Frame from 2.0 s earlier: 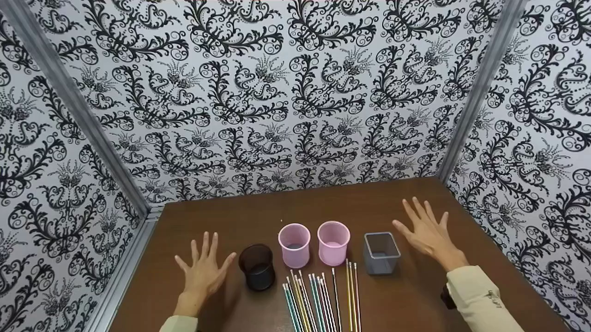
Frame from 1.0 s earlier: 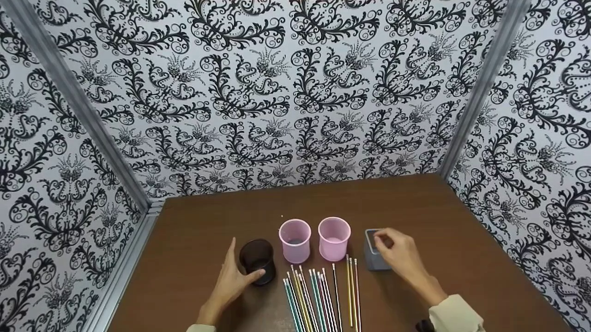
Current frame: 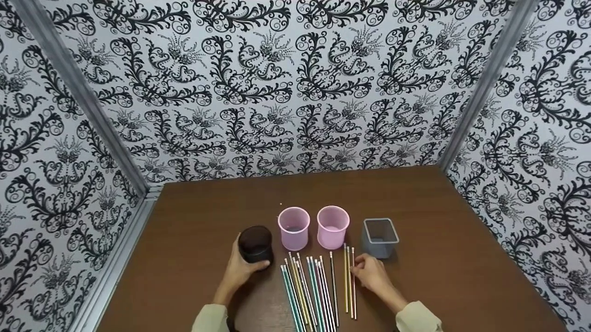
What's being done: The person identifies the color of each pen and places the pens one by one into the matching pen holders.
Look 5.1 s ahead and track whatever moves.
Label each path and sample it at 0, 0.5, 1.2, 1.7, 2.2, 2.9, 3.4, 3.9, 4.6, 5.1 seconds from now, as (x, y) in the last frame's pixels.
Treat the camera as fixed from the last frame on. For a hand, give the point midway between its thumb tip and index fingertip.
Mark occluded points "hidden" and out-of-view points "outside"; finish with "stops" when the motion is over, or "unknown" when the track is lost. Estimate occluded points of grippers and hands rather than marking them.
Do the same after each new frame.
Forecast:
red pencil: (354, 283) (354, 283) (358, 284) (353, 281) (323, 270) (296, 244) (279, 215) (271, 213) (268, 230) (268, 233)
right hand: (356, 268) (358, 267) (359, 268) (349, 261) (319, 254) (291, 229) (282, 202) (275, 201) (272, 222) (271, 229)

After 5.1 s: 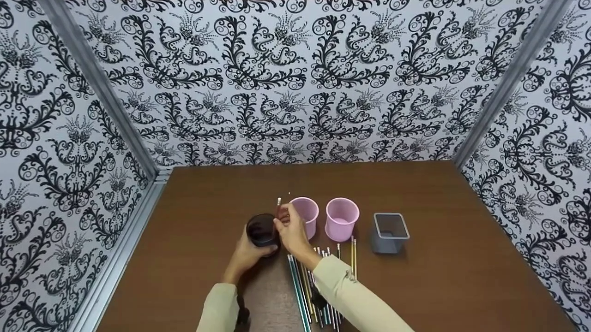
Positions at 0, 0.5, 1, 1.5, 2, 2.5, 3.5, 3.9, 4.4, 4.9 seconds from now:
left hand: (267, 236) (267, 237) (267, 236) (267, 237) (265, 239) (257, 246) (300, 242) (299, 226) (299, 219) (304, 218)
right hand: (278, 218) (284, 223) (283, 226) (289, 236) (305, 244) (325, 249) (360, 256) (358, 259) (355, 260) (353, 261)

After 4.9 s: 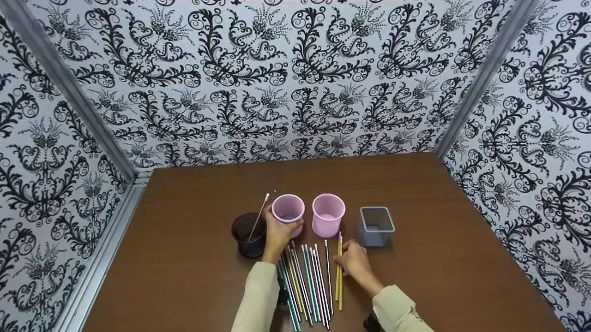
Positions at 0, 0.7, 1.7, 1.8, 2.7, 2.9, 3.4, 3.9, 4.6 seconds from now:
yellow pencil: (341, 273) (344, 270) (322, 224) (318, 217) (306, 179) (300, 184) (300, 194) (298, 201) (292, 195)
right hand: (341, 257) (343, 251) (319, 207) (316, 200) (308, 167) (301, 175) (300, 190) (300, 199) (303, 200)

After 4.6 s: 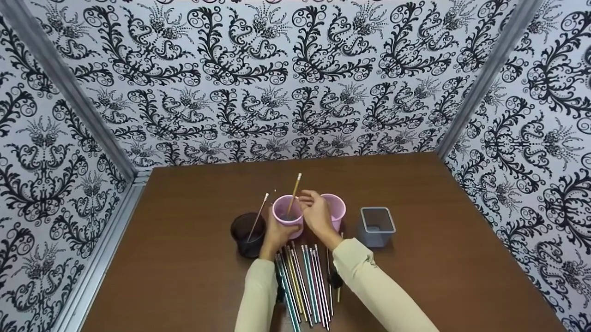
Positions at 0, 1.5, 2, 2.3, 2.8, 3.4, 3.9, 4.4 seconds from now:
yellow pencil: (338, 294) (338, 294) (338, 294) (340, 270) (336, 258) (308, 214) (307, 193) (306, 185)
right hand: (303, 200) (332, 236) (346, 248) (346, 248) (339, 233) (325, 191) (321, 172) (320, 168)

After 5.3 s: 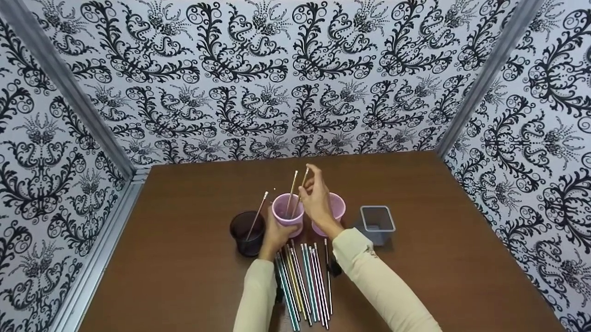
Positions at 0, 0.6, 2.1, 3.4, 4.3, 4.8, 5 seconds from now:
left hand: (291, 217) (291, 218) (291, 219) (309, 244) (337, 267) stops
right hand: (305, 179) (303, 186) (305, 189) (365, 205) (382, 223) (379, 226) (379, 227)

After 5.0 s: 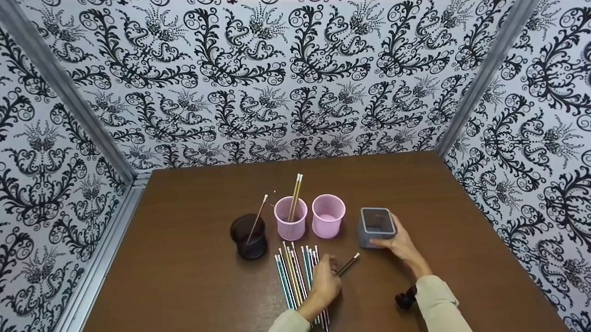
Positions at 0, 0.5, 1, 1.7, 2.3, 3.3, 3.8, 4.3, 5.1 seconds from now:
black pencil: (335, 277) (346, 284) (358, 262) (360, 218) (361, 192) (363, 213) (364, 217) stops
left hand: (337, 272) (351, 277) (363, 257) (363, 208) (364, 185) (365, 213) (368, 222) (366, 225) (338, 242)

